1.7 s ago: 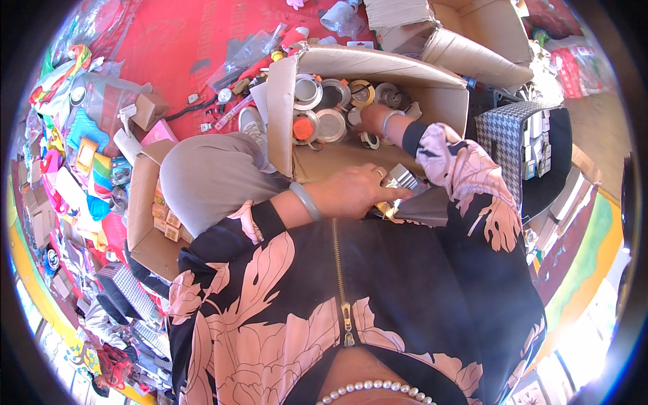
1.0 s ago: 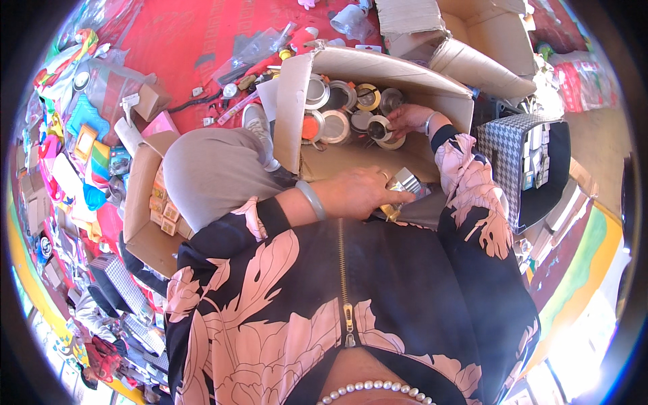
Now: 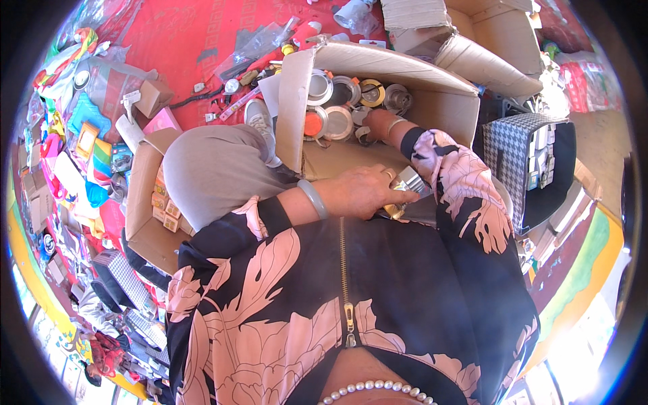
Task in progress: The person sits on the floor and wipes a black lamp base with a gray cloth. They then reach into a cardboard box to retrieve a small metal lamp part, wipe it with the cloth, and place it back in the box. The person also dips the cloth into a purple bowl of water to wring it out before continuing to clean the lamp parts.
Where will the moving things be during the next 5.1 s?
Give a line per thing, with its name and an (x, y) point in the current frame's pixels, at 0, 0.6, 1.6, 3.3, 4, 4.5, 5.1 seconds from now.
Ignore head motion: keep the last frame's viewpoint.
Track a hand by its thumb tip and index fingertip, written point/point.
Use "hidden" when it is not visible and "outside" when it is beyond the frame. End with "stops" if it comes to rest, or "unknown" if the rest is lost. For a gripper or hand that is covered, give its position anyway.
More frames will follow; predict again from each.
cardboard box printed Numbudh: (377, 116) (377, 116) (377, 116) (379, 116) (376, 102) (364, 92) (371, 91)
gold spotlight with ribbed silver back: (404, 189) (405, 190) (408, 190) (338, 126) (341, 135) stops
left hand: (382, 202)/(416, 199) (380, 203)/(416, 199) (379, 196)/(416, 185) (376, 202)/(396, 178) (379, 184)/(384, 167) (368, 160)/(365, 145) (288, 105)/(282, 103)
right hand: (373, 135)/(367, 129) (365, 131)/(365, 129) (402, 110)/(400, 102) (344, 131)/(340, 118) (465, 133)/(476, 125) (443, 123)/(443, 120) (452, 123)/(447, 117)

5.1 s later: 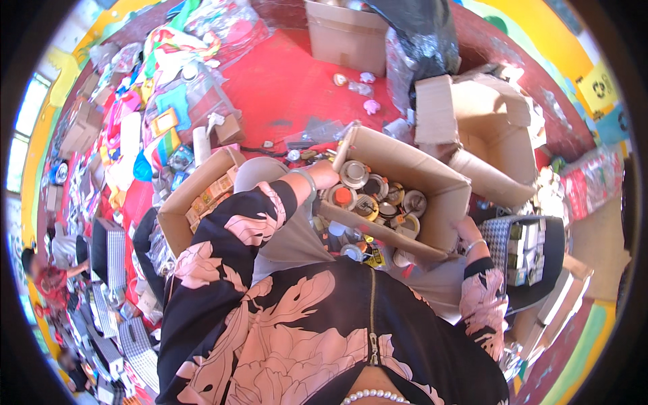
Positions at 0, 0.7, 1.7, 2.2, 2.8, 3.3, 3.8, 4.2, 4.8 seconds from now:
cardboard box printed Numbudh: (395, 192) (355, 116) (280, 88) (292, 98) (304, 94) stops
white folded paper card: hidden (336, 180) (336, 180) (336, 180) (336, 180) (345, 185) (319, 176) (318, 144) (318, 144)
left hand: (336, 177)/(332, 176) (275, 123)/(278, 121) (247, 109)/(245, 108) (247, 113)/(245, 115) (342, 121)/(342, 119) (337, 177)/(352, 170) (312, 153)/(309, 153) (338, 167)/(336, 166) (362, 215)/(360, 210)
right hand: (452, 223)/(449, 219) (478, 154)/(467, 149) (434, 174)/(428, 173) (432, 177)/(425, 176) (481, 175)/(471, 189) (491, 185)/(481, 199) stops

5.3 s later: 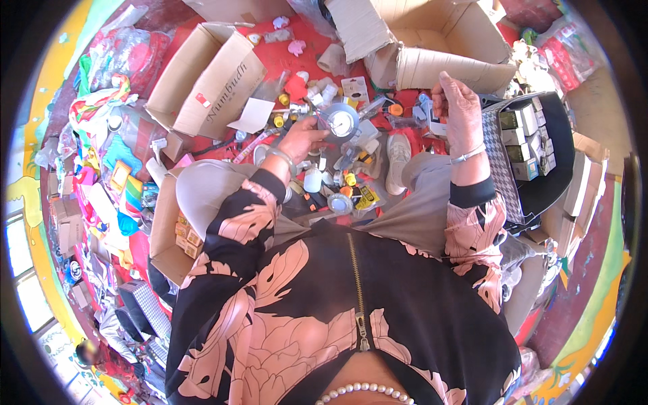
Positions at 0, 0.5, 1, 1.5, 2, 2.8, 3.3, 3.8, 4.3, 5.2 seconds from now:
round downlight with decorated rim: (339, 123) (337, 140) (318, 144) (299, 140) (308, 137) (372, 99) (386, 107) (370, 83) (388, 89) (307, 73)
gray cloth: (512, 248) (512, 248) (512, 248) (512, 248) (504, 245) (502, 340) (404, 362) (384, 309) (369, 307) (385, 317)
left hand: (328, 131)/(332, 124) (304, 152)/(327, 140) (272, 149)/(309, 120) (282, 132)/(301, 120) (291, 126)/(308, 117) (369, 84)/(376, 90) (396, 97)/(398, 102) (381, 73)/(382, 76) (394, 78)/(395, 80) (297, 60)/(308, 60)
right hand: (442, 77)/(433, 90) (387, 140)/(354, 117) (359, 143)/(339, 113) (397, 170)/(392, 151) (513, 247)/(527, 261) (496, 362)/(502, 357) (404, 384)/(409, 379) (372, 308)/(383, 309) (380, 315)/(380, 314) (398, 334)/(397, 330)

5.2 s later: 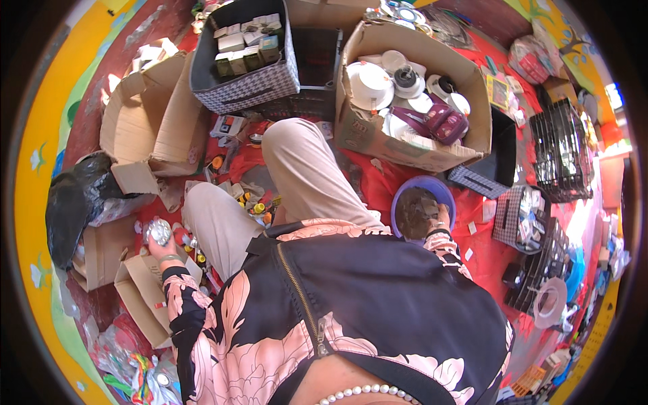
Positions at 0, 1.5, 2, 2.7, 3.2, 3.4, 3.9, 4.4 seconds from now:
gray cloth: (416, 212) (459, 212) (455, 209) (453, 215) (457, 211) (446, 219) (466, 203) (464, 192)
left hand: (148, 237)/(151, 228) (461, 212)/(469, 213) (462, 194)/(469, 204) (457, 189)/(459, 207) (463, 199)/(467, 217) (459, 206)/(461, 215) (445, 176)/(445, 176) (469, 138)/(468, 138)
right hand: (438, 201)/(434, 201) (470, 205)/(471, 203) (458, 205)/(468, 199) (448, 205)/(448, 207) (457, 203)/(450, 208) (457, 204)/(451, 206) (483, 227)/(472, 218) (484, 225)/(480, 220)

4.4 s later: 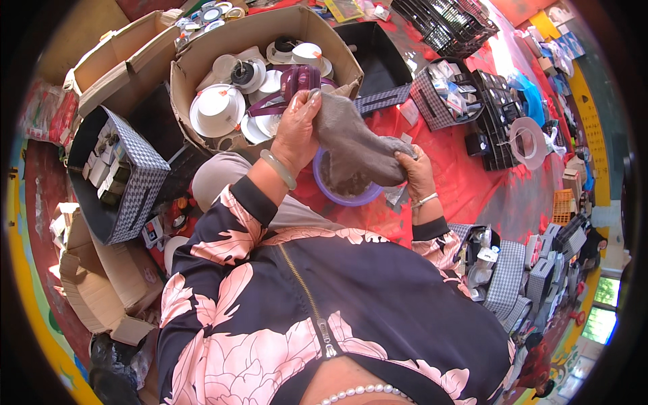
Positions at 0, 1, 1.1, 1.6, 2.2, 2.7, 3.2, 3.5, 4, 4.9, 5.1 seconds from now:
gray cloth: (356, 144) (348, 164) (351, 165) (385, 158) (374, 153) (367, 162) (363, 159) (364, 165) (368, 156) (383, 154) (367, 150)
left hand: (318, 95)/(319, 95) (327, 146)/(329, 146) (326, 149)/(328, 149) (365, 134)/(366, 150) (373, 156)/(379, 153) (369, 151)/(379, 152) (361, 142)/(374, 144) (356, 127)/(381, 144) (364, 137)/(382, 150) (376, 142)/(386, 145) (374, 162)/(371, 146)
right hand: (405, 149)/(400, 145) (346, 180)/(352, 175) (349, 180)/(352, 178) (412, 158)/(403, 149) (375, 147)/(380, 144) (375, 144)/(376, 138) (370, 147)/(373, 133) (360, 166)/(363, 152) (366, 152)/(364, 151) (403, 137)/(382, 136) (389, 147)/(381, 143)

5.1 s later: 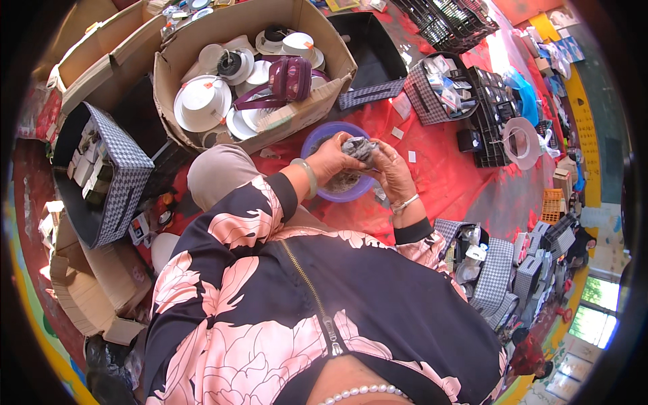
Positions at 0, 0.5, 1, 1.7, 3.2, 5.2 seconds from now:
gray cloth: (358, 150) (375, 139) (384, 156) (369, 157) (398, 141) (391, 160)
left hand: (365, 163)/(363, 145) (314, 117)/(318, 119) (345, 130)/(358, 161) (375, 175)/(376, 166) (390, 143)/(388, 135) (384, 179)/(380, 174)
right hand: (381, 147)/(373, 142) (448, 152)/(446, 150) (413, 144)/(407, 137) (383, 129)/(379, 125) (397, 140)/(402, 136) (399, 148)/(407, 152)

